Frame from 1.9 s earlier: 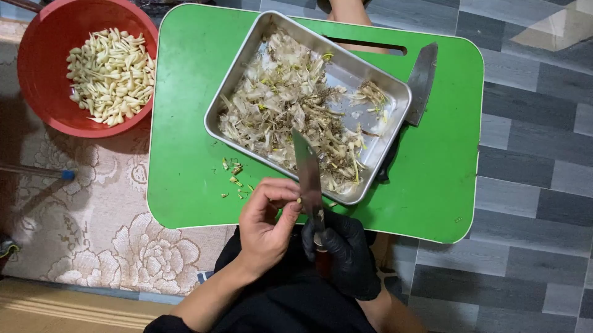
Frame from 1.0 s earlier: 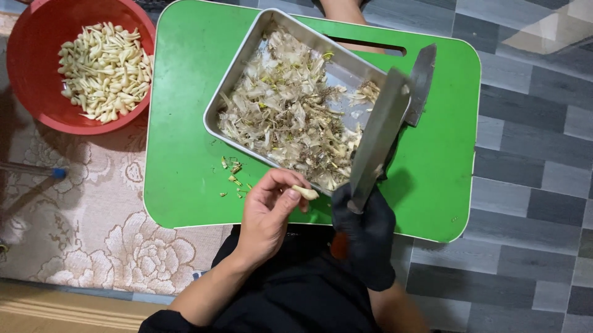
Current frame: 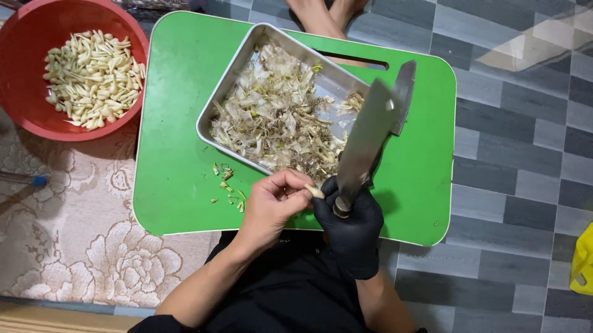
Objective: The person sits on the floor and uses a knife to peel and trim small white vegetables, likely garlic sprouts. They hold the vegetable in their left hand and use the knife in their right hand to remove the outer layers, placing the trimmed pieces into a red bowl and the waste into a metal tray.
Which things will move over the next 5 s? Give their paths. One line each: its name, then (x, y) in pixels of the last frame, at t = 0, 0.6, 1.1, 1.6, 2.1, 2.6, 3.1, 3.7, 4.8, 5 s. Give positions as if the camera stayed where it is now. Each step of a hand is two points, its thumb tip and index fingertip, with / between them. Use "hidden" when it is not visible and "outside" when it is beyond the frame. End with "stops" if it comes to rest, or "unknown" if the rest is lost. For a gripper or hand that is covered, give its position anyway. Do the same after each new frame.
cleaver with wooden handle: (359, 155) (359, 151) (349, 144) (331, 160) (347, 133) (345, 138) (343, 135) (339, 140) (326, 140) (339, 144)
small white bulb: (314, 191) (317, 186) (310, 187) (302, 197) (306, 190) (309, 196) (313, 182) (317, 178) (306, 187) (316, 186)
left hand: (312, 195)/(310, 189) (308, 192)/(313, 189) (300, 197)/(300, 189) (292, 207)/(289, 206) (290, 210)/(284, 210) (294, 204)/(295, 204) (292, 190)/(291, 185) (309, 186)/(310, 183) (294, 197)/(293, 199) (302, 188)/(303, 190)
right hand: (313, 196)/(326, 195) (320, 197)/(332, 185) (312, 200)/(330, 182) (308, 202)/(318, 194) (322, 180)/(330, 162) (320, 190)/(328, 172) (336, 183)/(337, 173) (323, 185)/(326, 168) (321, 190)/(325, 161) (331, 185)/(330, 176)

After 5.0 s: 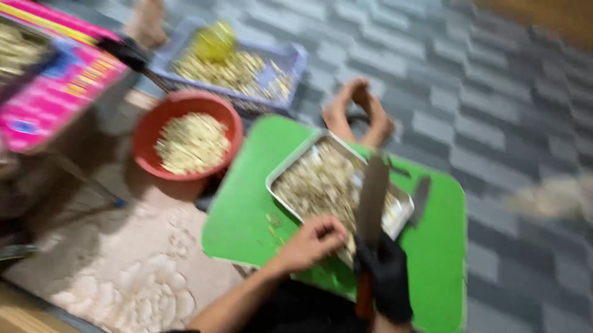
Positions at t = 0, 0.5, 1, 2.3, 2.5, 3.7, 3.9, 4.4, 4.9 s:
cleaver with wooden handle: (371, 217) (361, 211) (392, 214) (419, 225) (416, 225) (386, 212) (378, 203) (392, 206) (381, 209)
small white bulb: (350, 244) (350, 250) (363, 253) (369, 244) (364, 245) (347, 243) (342, 235) stops
left hand: (343, 239)/(343, 241) (343, 245)/(343, 248) (359, 247)/(362, 243) (360, 241)/(363, 245) (364, 255)/(359, 251) (344, 250)/(338, 250) (337, 238)/(332, 241) (340, 248)/(339, 240) (339, 244)/(335, 236)
right hand: (361, 250)/(361, 243) (360, 255)/(359, 240) (367, 249)/(375, 237) (379, 247)/(396, 223) (375, 249)/(385, 231) (355, 244)/(358, 229) (349, 244)/(351, 231) (355, 240)/(365, 217) (355, 246)/(358, 236)

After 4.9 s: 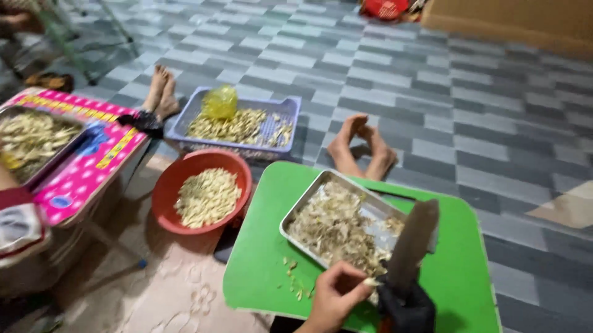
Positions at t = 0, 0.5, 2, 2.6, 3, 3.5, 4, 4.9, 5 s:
cleaver with wooden handle: (408, 256) (398, 262) (400, 263) (402, 275) (383, 272) (325, 285) (360, 297) (468, 306) (469, 309)
small white bulb: (370, 282) (365, 281) (368, 282) (327, 254) (320, 253) (326, 270) (334, 288) hidden hidden
bunch of green stem trimmings: (295, 277) (295, 277) (295, 277) (295, 277) (295, 277) (295, 277) (295, 277) (295, 277) (320, 289)
left hand: (367, 290)/(363, 282) (363, 291)/(365, 277) (366, 292)/(365, 282) (332, 265)/(329, 244) (326, 264)/(323, 245) (328, 284)/(328, 270) (335, 291)/(339, 289) (309, 246)/(309, 234) (318, 266)/(313, 247)
right hand: (383, 295)/(385, 284) (372, 300)/(379, 285) (371, 300)/(377, 285) (385, 308)/(377, 310) (394, 302)/(372, 296) (348, 325)/(343, 282) (365, 150)/(377, 140) (462, 320)/(442, 302) (461, 325)/outside

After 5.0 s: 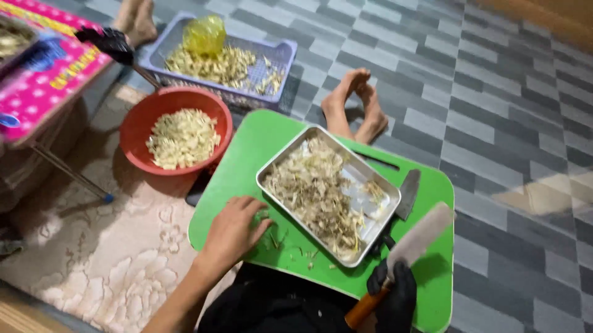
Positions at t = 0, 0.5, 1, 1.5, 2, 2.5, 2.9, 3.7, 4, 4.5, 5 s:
cleaver with wooden handle: (409, 249) (393, 249) (417, 251) (418, 260) (407, 260) (399, 256) (387, 208) (351, 211) (324, 230) (322, 231) (324, 222)
small white bulb: hidden hidden hidden hidden hidden hidden (358, 220) (334, 219) (332, 224) (330, 233) (328, 243)
bunch of green stem trimmings: (275, 240) (300, 247) (320, 252) (340, 258) (327, 233) (314, 207) (303, 185) stops
left hand: (269, 220)/(263, 202) (318, 271)/(308, 241) (311, 272)/(309, 240) (327, 271)/(332, 262) (317, 217)/(320, 214) (342, 211)/(345, 205) (350, 224)/(350, 219) (330, 227)/(339, 216) (329, 238)/(336, 223) (331, 237)/(334, 227) (327, 237)/(329, 233)
right hand: (400, 263)/(384, 274) (386, 264)/(373, 267) (390, 267)/(393, 255) (395, 277)/(392, 261) (387, 279)/(385, 263) (382, 278)/(379, 273) (357, 228)/(366, 227) (364, 247)/(353, 242) (337, 263)/(345, 225) (337, 266)/(343, 231) (333, 258)/(341, 229)

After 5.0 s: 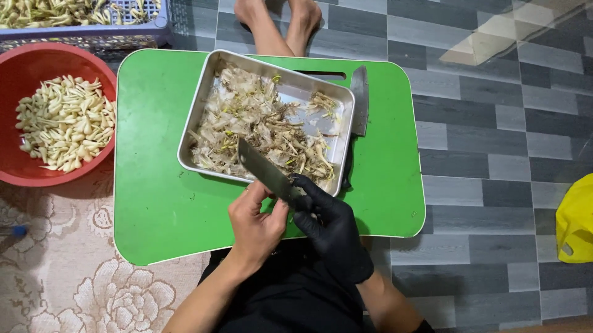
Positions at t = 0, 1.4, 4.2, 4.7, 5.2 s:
cleaver with wooden handle: (275, 179) (268, 177) hidden hidden (283, 249)
small white bulb: (285, 203) (278, 193) (278, 220) (239, 225) (206, 229)
left hand: (283, 196)/(283, 192) (276, 191)/(279, 182) (277, 218)/(273, 215) (241, 232)/(238, 230) (209, 239)/(204, 237)

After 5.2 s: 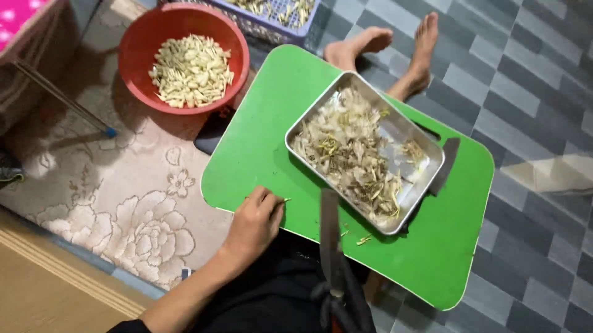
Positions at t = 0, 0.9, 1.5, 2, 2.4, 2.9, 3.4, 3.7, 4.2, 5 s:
cleaver with wooden handle: (331, 250) (292, 236) (330, 215) (325, 206) (334, 213) (329, 217) (328, 217) (332, 216) (331, 217) (324, 218)
small white bulb: (283, 200) (279, 206) (294, 213) (323, 220) (325, 220) (323, 218) (324, 222) stops
left hand: (280, 209)/(279, 205) (276, 213)/(276, 207) (291, 213)/(298, 216) (319, 225)/(322, 220) stops
right hand: (330, 305)/(336, 264) (306, 293)/(299, 251) (324, 259)/(320, 245) (331, 253)/(329, 220) (338, 249)/(324, 239) (338, 254)/(326, 231) (336, 257)/(330, 227) (338, 256)/(329, 229) (341, 254)/(324, 239) (336, 257)/(323, 239)

